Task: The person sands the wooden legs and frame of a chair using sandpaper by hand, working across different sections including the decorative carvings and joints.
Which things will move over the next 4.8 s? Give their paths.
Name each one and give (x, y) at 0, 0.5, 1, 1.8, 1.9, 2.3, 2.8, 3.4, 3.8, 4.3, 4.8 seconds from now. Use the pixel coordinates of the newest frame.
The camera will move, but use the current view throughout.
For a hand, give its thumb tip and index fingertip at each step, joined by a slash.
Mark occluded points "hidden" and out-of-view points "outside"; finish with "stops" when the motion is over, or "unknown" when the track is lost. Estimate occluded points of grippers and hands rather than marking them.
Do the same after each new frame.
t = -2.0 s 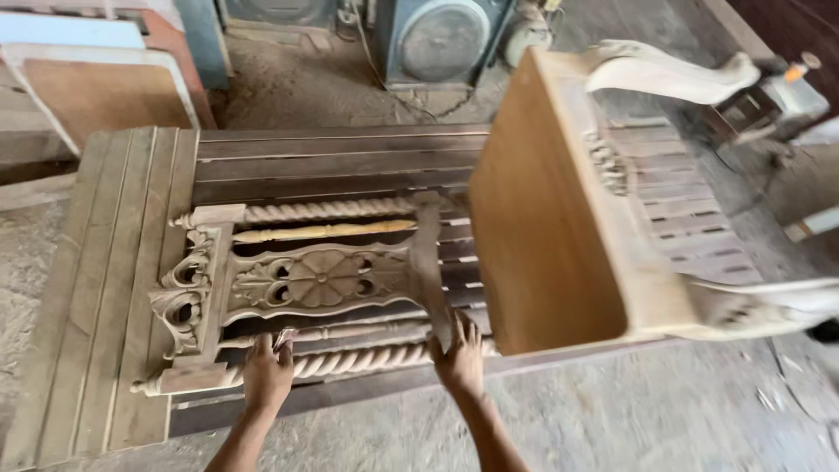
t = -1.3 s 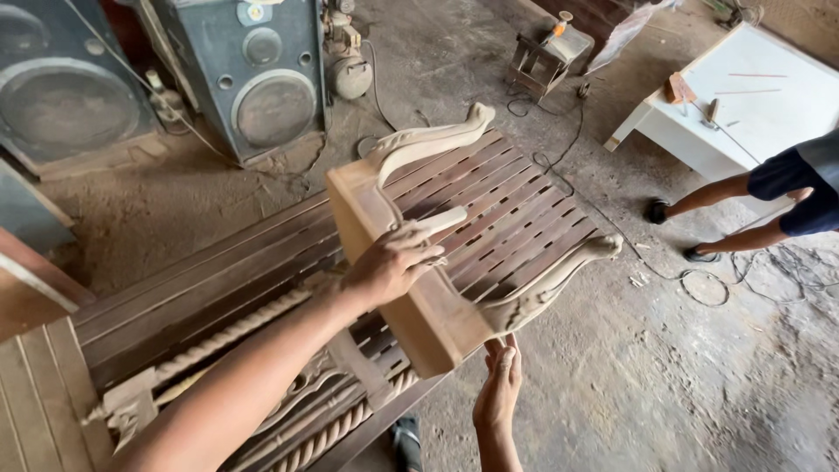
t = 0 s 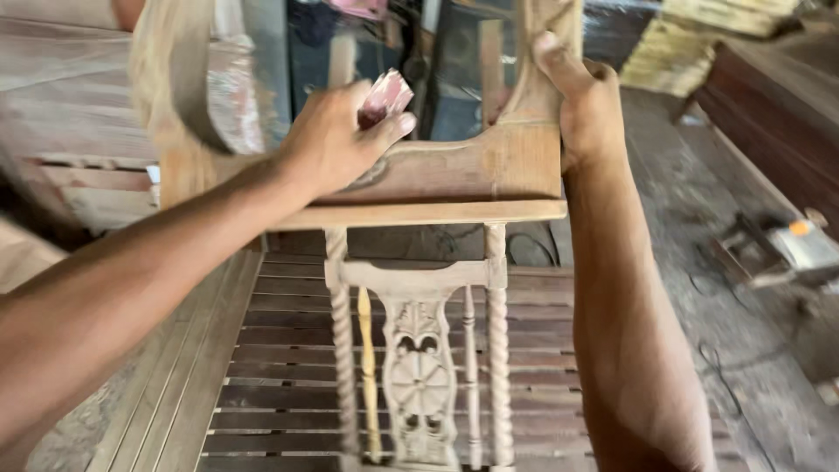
carved wooden chair: (400, 223) (316, 380) (289, 393) (282, 404) (282, 404) (282, 404) (282, 404) (282, 404) (294, 391) (291, 385) (293, 394)
folded sandpaper: (385, 98) (175, 357) (193, 309) outside outside outside outside outside (404, 361) (349, 336) (341, 337)
left hand: (408, 117)/(387, 109) (198, 358)/(190, 344) (198, 306)/(204, 307) outside outside outside outside outside (333, 408)/(319, 421) (337, 394)/(328, 410) (344, 402)/(334, 419)
right hand: (543, 41)/(525, 54) (191, 272)/(218, 265) (278, 240)/(281, 225) outside outside outside outside outside (403, 373)/(397, 360) (347, 347)/(343, 340) (343, 352)/(338, 341)

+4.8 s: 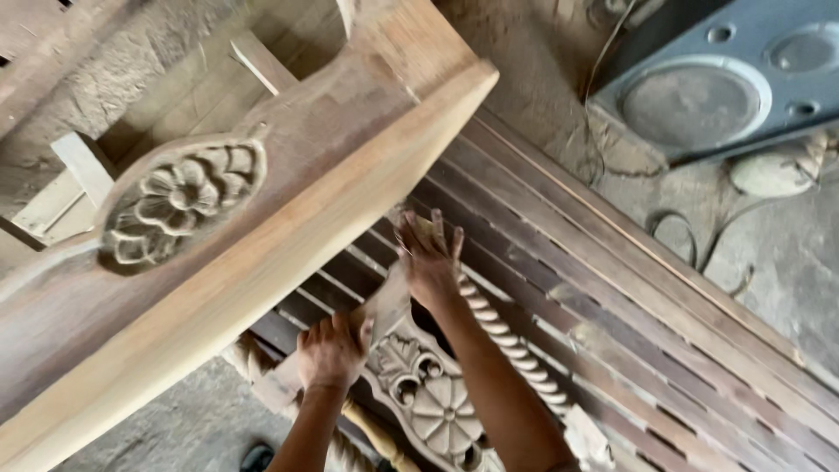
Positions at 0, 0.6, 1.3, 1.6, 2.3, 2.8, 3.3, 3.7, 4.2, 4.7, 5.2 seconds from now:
carved wooden chair: (308, 262) (312, 258) (312, 263) (313, 263) (301, 256) (312, 275) (317, 346) (319, 351) (319, 351) (344, 367) (329, 367)
folded sandpaper: (414, 226) (415, 214) (422, 225) (420, 238) (424, 226) (411, 331) outside outside outside outside outside
left hand: (367, 322)/(342, 328) (369, 312)/(342, 317) (369, 314)/(344, 324) (370, 314)/(343, 323) (370, 311)/(343, 321) (355, 314)/(343, 325) outside/(317, 433) outside outside/(289, 457) (303, 422)/(304, 390) (320, 424)/(315, 394)
right hand: (405, 250)/(408, 226) (410, 241)/(414, 217) (410, 238)/(410, 209) (409, 258)/(407, 235) (415, 220)/(419, 216) (419, 336)/(413, 326) outside outside outside outside outside

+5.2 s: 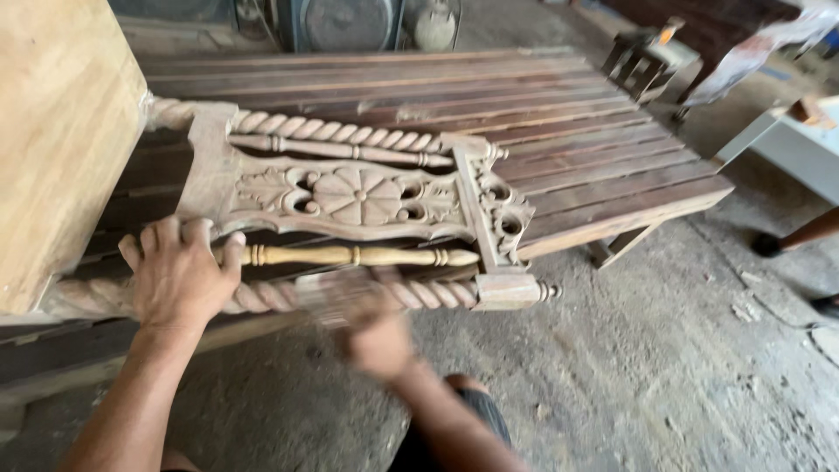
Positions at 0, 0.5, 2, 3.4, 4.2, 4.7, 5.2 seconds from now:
carved wooden chair: (184, 184) (161, 189) (17, 189) outside outside outside outside
folded sandpaper: (334, 296) (257, 286) (119, 395) (110, 391) (46, 301) (50, 273) (73, 281)
left hand: (239, 252)/(204, 230) (204, 233)/(189, 221) (116, 397)/(115, 374) (91, 388)/(100, 424) outside outside outside
right hand: (346, 321)/(324, 293) (292, 303)/(264, 277) (220, 272)/(227, 234) (95, 429)/(70, 409) (18, 302)/(42, 281) (32, 288)/(67, 267) (51, 293)/(67, 265)

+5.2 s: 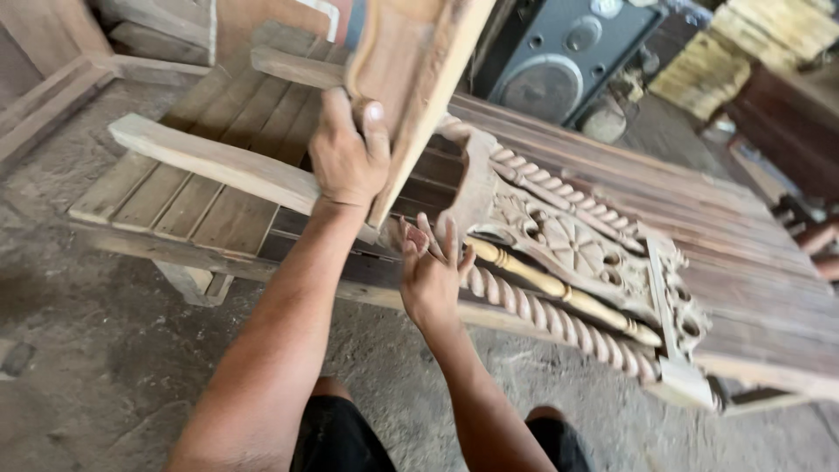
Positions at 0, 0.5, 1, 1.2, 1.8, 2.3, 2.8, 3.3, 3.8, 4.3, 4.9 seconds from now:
carved wooden chair: (433, 170) (457, 159) (456, 162) (447, 169) (455, 190) (441, 169) (433, 165) (440, 168) (444, 176) (462, 183) (453, 169)
folded sandpaper: (414, 239) (399, 215) (408, 235) (391, 218) (428, 278) (400, 235) (377, 249) (407, 283) (455, 268) (488, 275) (471, 245)
left hand: (375, 106)/(354, 99) (360, 105)/(347, 102) (348, 112)/(340, 107) (339, 106)/(335, 104) (360, 129)/(339, 93) (365, 103)/(348, 102) (364, 91)/(347, 89) (357, 105)/(341, 103) (354, 107)/(341, 111) (429, 249)/(424, 232) (457, 194)/(419, 221)
right hand: (406, 241)/(409, 226) (404, 228)/(405, 218) (402, 252)/(396, 229) (388, 232)/(392, 223) (427, 288)/(416, 282) (404, 250)/(403, 227) (373, 260)/(375, 267) (408, 302)/(408, 269) (449, 277)/(448, 300) (477, 282)/(481, 263) (469, 255)/(474, 248)

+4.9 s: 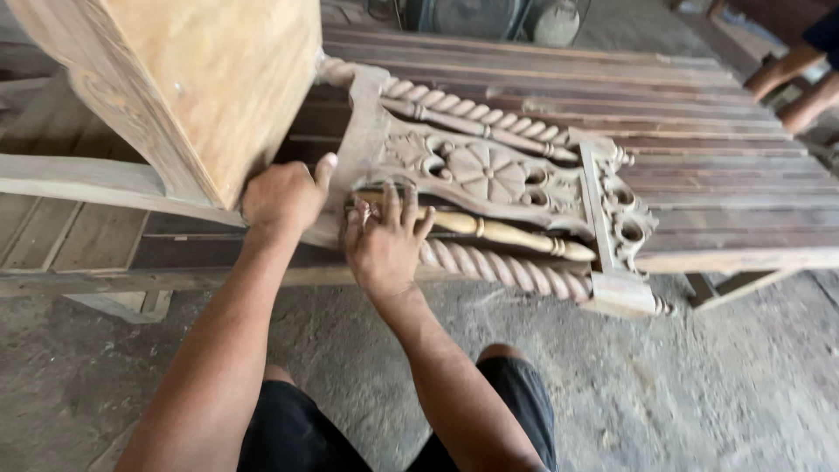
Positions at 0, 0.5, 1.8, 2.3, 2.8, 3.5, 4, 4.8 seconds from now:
folded sandpaper: (361, 212) (393, 189) (462, 274) (514, 275) (451, 298) (468, 212) (419, 196) (435, 194)
left hand: (331, 159)/(305, 197) (344, 177)/(312, 217) (460, 297)/(442, 296) (413, 296)/(415, 296) (444, 315)/(440, 302) (368, 181)/(332, 197) (361, 180)/(329, 187) (365, 175)/(330, 186)
right hand: (357, 225)/(369, 215) (418, 202)/(379, 191) (465, 277)/(479, 244) (533, 283)/(532, 284) (462, 296)/(476, 298) (477, 214)/(473, 200) (431, 198)/(419, 181) (447, 195)/(425, 183)

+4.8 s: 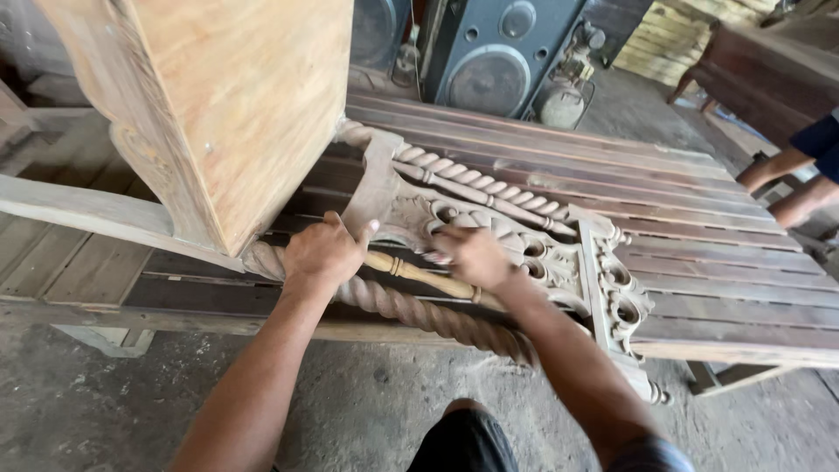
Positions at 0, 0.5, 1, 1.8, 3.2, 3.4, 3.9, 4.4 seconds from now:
carved wooden chair: (321, 177) (318, 174) (322, 177) (309, 177) (301, 186) (304, 183) (306, 178) (316, 181)
folded sandpaper: (439, 253) (445, 251) (430, 252) (413, 246) (391, 241) (416, 233) (375, 238) (400, 245)
left hand: (372, 231)/(336, 238) (375, 230)/(336, 236) (377, 229)/(333, 236) (362, 223)/(335, 242) (359, 220)/(337, 258) (362, 221)/(337, 257) (357, 220)/(335, 251) (363, 219)/(331, 247)
right hand: (452, 255)/(430, 242) (442, 248)/(448, 243) (453, 253)/(436, 236) (413, 251)/(416, 233) (400, 239)/(390, 232) (415, 228)/(405, 222) (390, 244)/(376, 224) (404, 249)/(393, 228)

